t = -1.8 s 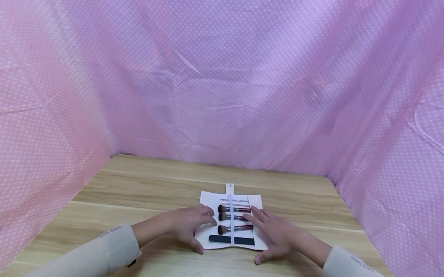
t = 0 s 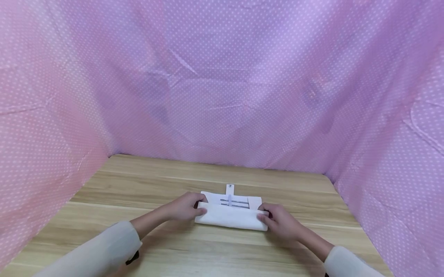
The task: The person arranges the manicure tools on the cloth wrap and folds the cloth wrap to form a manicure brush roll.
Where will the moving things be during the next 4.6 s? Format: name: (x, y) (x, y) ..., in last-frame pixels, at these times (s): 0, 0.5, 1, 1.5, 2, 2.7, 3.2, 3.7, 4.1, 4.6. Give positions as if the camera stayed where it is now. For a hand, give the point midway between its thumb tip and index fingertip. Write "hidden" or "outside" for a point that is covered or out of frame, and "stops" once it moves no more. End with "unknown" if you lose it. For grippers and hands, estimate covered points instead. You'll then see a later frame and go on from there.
white cloth brush roll with manicure tools: (231, 212) (230, 206) (231, 210) (234, 215) (234, 212) (231, 202) (230, 201) (231, 202) stops
left hand: (204, 213) (204, 206) (207, 211) (216, 226) (214, 220) (210, 198) (209, 196) (209, 198) (219, 199) (223, 198)
right hand: (257, 219) (253, 211) (254, 213) (254, 226) (254, 219) (250, 200) (250, 199) (251, 200) (249, 201) (241, 198)

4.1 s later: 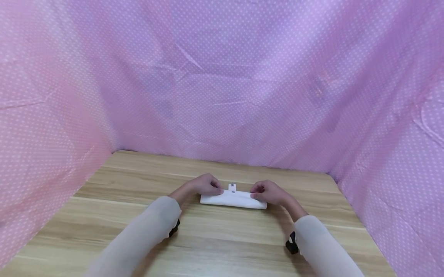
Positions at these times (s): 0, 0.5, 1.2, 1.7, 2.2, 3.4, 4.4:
right hand: (250, 197) (242, 194) (231, 186) (231, 186) (231, 186) (232, 190) (233, 194)

